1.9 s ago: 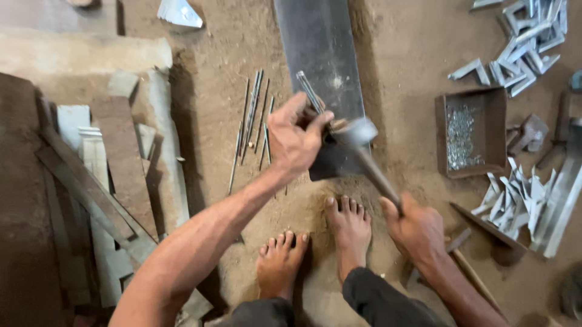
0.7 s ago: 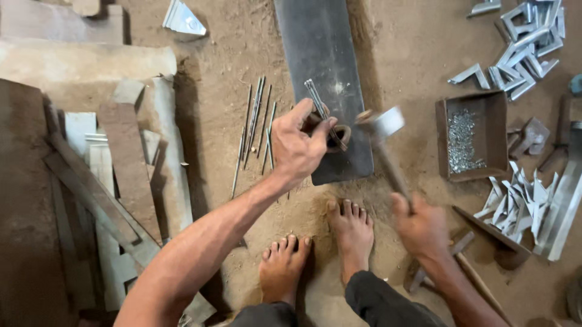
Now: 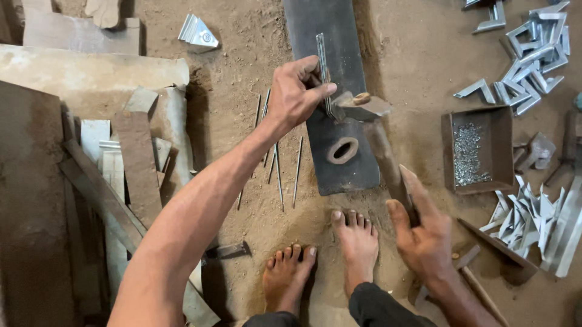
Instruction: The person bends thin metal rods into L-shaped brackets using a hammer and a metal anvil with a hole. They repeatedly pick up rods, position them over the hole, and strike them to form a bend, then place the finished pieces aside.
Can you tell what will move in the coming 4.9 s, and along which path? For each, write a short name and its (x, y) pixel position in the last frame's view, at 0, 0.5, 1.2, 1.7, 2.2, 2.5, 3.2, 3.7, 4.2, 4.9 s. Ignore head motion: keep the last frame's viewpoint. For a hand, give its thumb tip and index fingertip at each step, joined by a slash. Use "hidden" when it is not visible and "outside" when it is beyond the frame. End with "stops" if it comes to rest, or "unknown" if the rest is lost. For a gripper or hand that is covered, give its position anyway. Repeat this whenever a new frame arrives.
wooden-handled hammer: (384, 159) (369, 152) (414, 218) (393, 225) (394, 226) (393, 226) (389, 193) (389, 193) (419, 231) (389, 195)
bunch of thin metal rods: (325, 74) (321, 70) (271, 120) (218, 102) (222, 125) stops
bunch of thin metal rods: (263, 125) (263, 125) (263, 125) (263, 125) (262, 115) (260, 141) (339, 105) (348, 124) (325, 124) (326, 126)
left hand: (332, 85)/(311, 87) (329, 88)/(312, 90) (275, 134)/(274, 125) (242, 120)/(234, 118) (261, 120)/(261, 128) (257, 132)/(256, 116) (334, 130)/(336, 115) (335, 138)/(336, 125) (329, 125)/(321, 113) (331, 123)/(323, 113)
right hand: (389, 201)/(404, 169) (380, 198)/(393, 167) (415, 253)/(426, 234) (401, 253)/(410, 234) (398, 253)/(409, 240) (398, 258)/(408, 247) (390, 214)/(392, 195) (367, 200)/(373, 175) (420, 268)/(436, 249) (400, 236)/(412, 236)

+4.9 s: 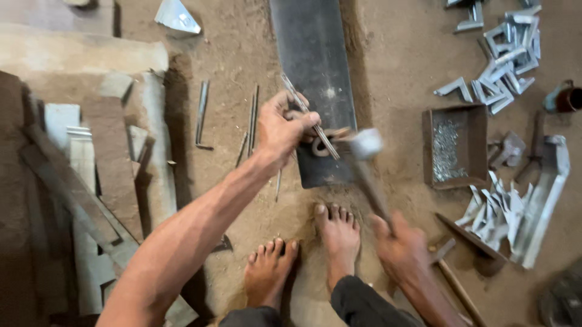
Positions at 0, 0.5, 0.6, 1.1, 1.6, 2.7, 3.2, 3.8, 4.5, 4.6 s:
wooden-handled hammer: (371, 189) (389, 205) (383, 185) (370, 195) (472, 281) (421, 189) (369, 187) (364, 191) (406, 179) (376, 165)
bunch of thin metal rods: (310, 116) (312, 116) (311, 114) (310, 114) (313, 115) (316, 115) (317, 114) (318, 116) (322, 61) (319, 65)
left hand: (316, 115)/(308, 105) (316, 117)/(308, 108) (317, 115)/(309, 107) (319, 117)/(310, 108) (319, 118)/(311, 112) (323, 122)/(311, 120) (322, 123)/(311, 123) (324, 125)/(311, 130) (324, 75)/(310, 63) (323, 73)/(309, 63)
right hand: (381, 230)/(392, 230) (377, 226)/(394, 230) (386, 224)/(396, 222) (388, 229)/(396, 231) (405, 238)/(404, 240) (395, 234)/(400, 238) (387, 235)/(396, 240) (384, 226)/(399, 234) (396, 222)/(419, 208) (383, 212)/(400, 187)

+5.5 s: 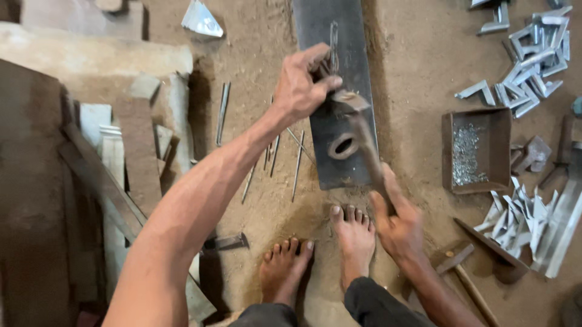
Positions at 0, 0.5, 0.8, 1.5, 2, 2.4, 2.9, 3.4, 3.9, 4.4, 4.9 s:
wooden-handled hammer: (367, 153) (413, 215) (406, 216) (406, 220) (408, 221) (409, 223) (411, 226) (423, 231) stops
bunch of thin metal rods: (334, 62) (280, 131) (252, 104) (231, 113) stops
bunch of thin metal rods: (272, 124) (272, 124) (272, 124) (272, 124) (280, 114) (277, 118) (343, 102) (365, 134) (293, 178) (274, 163) (359, 193)
left hand: (339, 78)/(325, 73) (283, 138)/(283, 125) (249, 112)/(246, 100) (270, 137)/(255, 135) (277, 126)/(268, 123) (277, 118)/(272, 123) (334, 113)/(346, 98) (356, 167)/(363, 141) (290, 196)/(292, 193) (275, 180)/(277, 170) (355, 206)/(366, 189)
right hand: (380, 202)/(396, 173) (415, 250)/(428, 237) (407, 239)/(420, 227) (411, 250)/(424, 237) (411, 250)/(425, 234) (410, 250)/(423, 234) (410, 250)/(423, 235) (373, 214)/(371, 198) (319, 226)/(319, 229) (332, 231)/(334, 216) (353, 223)/(348, 222)

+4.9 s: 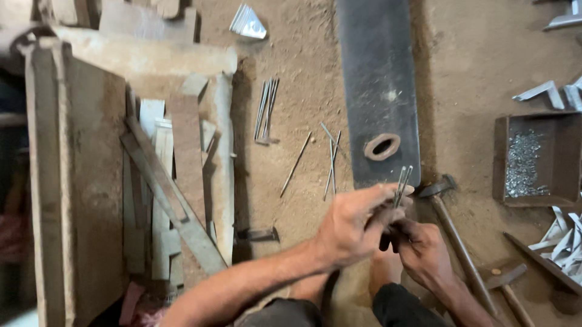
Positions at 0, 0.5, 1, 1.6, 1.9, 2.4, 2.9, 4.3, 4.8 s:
wooden-handled hammer: (455, 238) (453, 229) (446, 223) (424, 197) (427, 196) (473, 224) (542, 272) (441, 205) (472, 197)
bunch of thin metal rods: (398, 195) (361, 103) (363, 118) (363, 117) (365, 118) (367, 120) (369, 120) (375, 122) (366, 90)
left hand: (392, 210)/(405, 194) (361, 94)/(359, 84) (366, 118)/(362, 111) (371, 118)/(364, 114) (373, 120)/(365, 116) (374, 120)/(366, 116) (375, 121)/(367, 119) (384, 123)/(372, 133) (375, 92)/(366, 94)
right hand: (387, 228)/(382, 227) (447, 243)/(465, 233) (439, 257)/(449, 261) (433, 238)/(444, 237) (432, 234)/(448, 237) (439, 232)/(454, 239) (447, 236)/(459, 238) (445, 237)/(456, 246) (471, 239)/(472, 251)

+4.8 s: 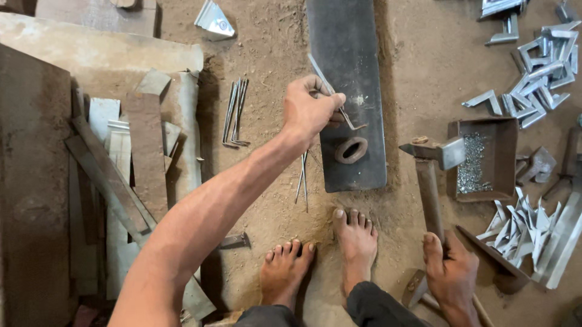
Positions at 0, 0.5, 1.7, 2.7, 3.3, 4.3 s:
wooden-handled hammer: (429, 195) (422, 197) (405, 195) (396, 164) (428, 181) (423, 216)
bunch of thin metal rods: (333, 94) (347, 97) (340, 112) (344, 73) (320, 71) (238, 113)
left hand: (341, 96)/(332, 98) (350, 112)/(338, 113) (347, 120)/(342, 122) (349, 81)/(329, 85) (324, 82)/(314, 80) (277, 161)/(272, 159)
right hand: (428, 234)/(428, 245) (419, 237)/(418, 246) (406, 231)/(412, 239) (391, 207)/(410, 175) (418, 219)/(436, 202) (382, 237)/(382, 228)

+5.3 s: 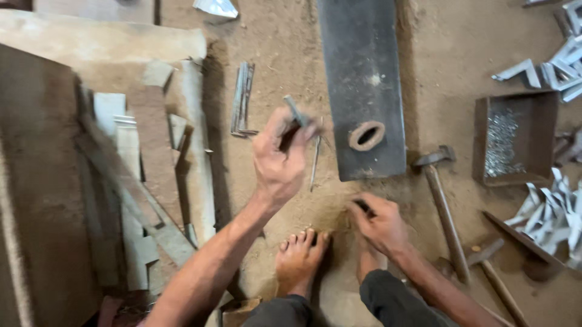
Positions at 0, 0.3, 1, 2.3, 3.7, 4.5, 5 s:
wooden-handled hammer: (444, 211) (444, 211) (444, 211) (464, 210) (447, 181) (428, 200) (433, 202)
bunch of thin metal rods: (298, 116) (351, 85) (351, 120) (349, 108) (352, 106) (353, 106) (356, 109)
left hand: (308, 126)/(312, 119) (350, 85)/(370, 60) (358, 119)/(356, 110) (347, 97)/(337, 88) (354, 100)/(342, 97) (356, 102)/(343, 100) (362, 101)/(345, 104)
right hand: (347, 204)/(350, 200) (415, 202)/(420, 196) (371, 171)/(361, 177) (436, 230)/(441, 232) (450, 227)/(450, 236) (435, 224)/(447, 220) (440, 233)/(451, 239)

